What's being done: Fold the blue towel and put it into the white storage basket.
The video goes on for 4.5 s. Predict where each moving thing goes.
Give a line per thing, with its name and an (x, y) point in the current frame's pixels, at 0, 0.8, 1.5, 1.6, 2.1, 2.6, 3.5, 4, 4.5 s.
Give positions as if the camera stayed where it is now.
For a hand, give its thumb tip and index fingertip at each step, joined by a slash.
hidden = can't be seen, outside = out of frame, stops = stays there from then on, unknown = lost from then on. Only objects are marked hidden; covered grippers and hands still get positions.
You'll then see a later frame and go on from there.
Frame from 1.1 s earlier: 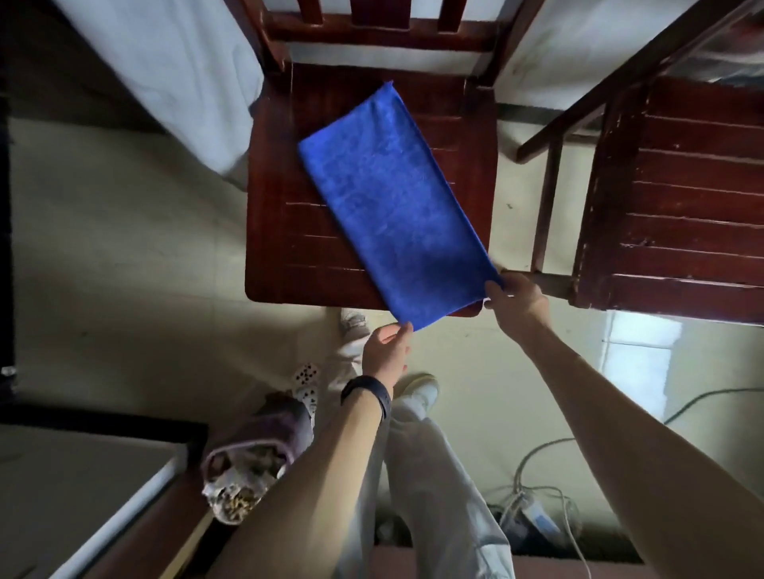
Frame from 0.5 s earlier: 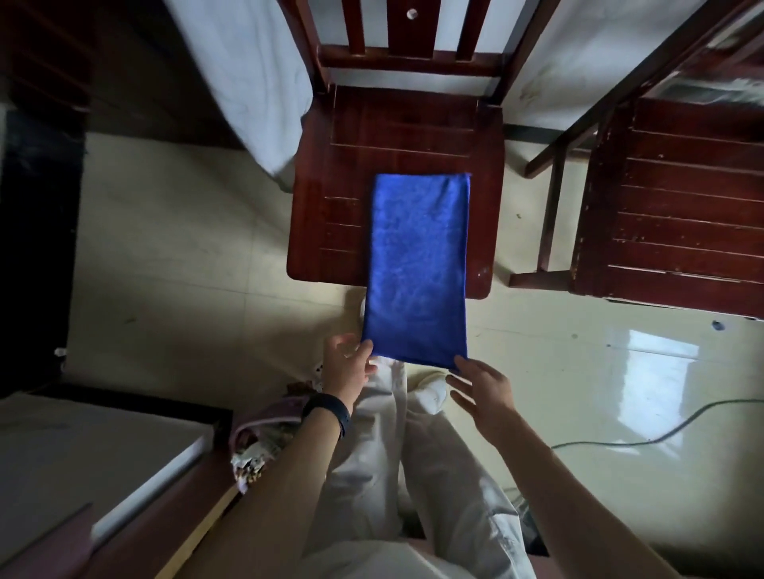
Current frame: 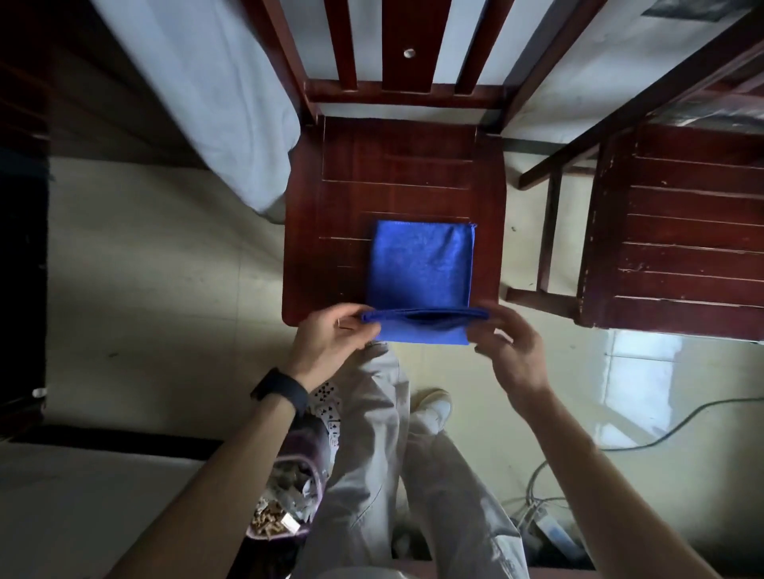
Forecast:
blue towel: (421, 282) (420, 268) (419, 265) (421, 265) (420, 268) (432, 288) outside hidden hidden
left hand: (376, 325)/(374, 314) (381, 217)/(367, 226) (413, 282)/(400, 234) (411, 277)/(388, 231) (382, 264)/(368, 255) (396, 274)/(400, 261) outside unknown
right hand: (468, 330)/(473, 309) (468, 220)/(472, 229) (430, 264)/(456, 233) (435, 259)/(465, 233) (463, 264)/(477, 266) (474, 289)/(467, 281) outside unknown

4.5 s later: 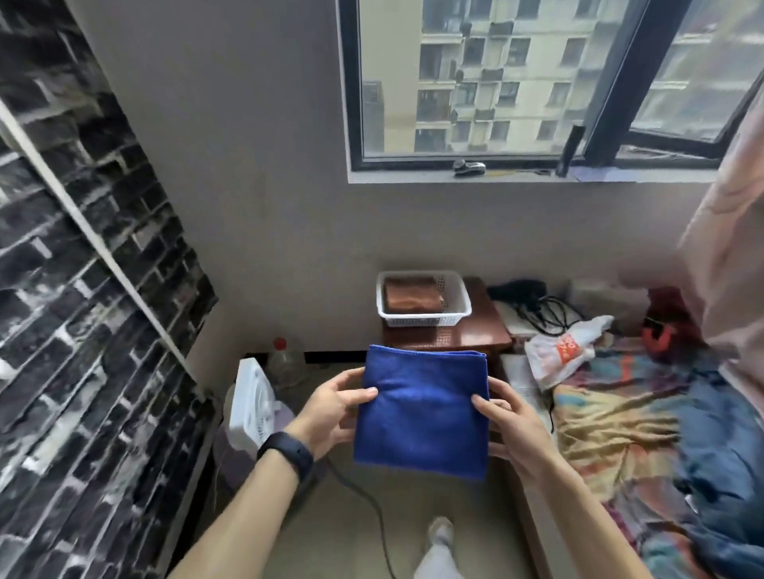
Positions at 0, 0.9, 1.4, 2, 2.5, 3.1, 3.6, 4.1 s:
blue towel: (423, 411) (420, 291) (412, 286) stops
left hand: (379, 392)/(379, 372) (396, 285)/(395, 290) (390, 283)/(388, 282) (395, 278)/(384, 275) (403, 292)/(394, 281) (405, 288)/(397, 278) (408, 296)/(398, 291) (404, 299)/(394, 290)
right hand: (471, 401)/(469, 382) (442, 279)/(441, 278) (433, 280)/(432, 280) (432, 278)/(441, 282) (415, 292)/(420, 283) (415, 288)/(419, 281) (422, 292)/(417, 287) (419, 294)/(414, 287)

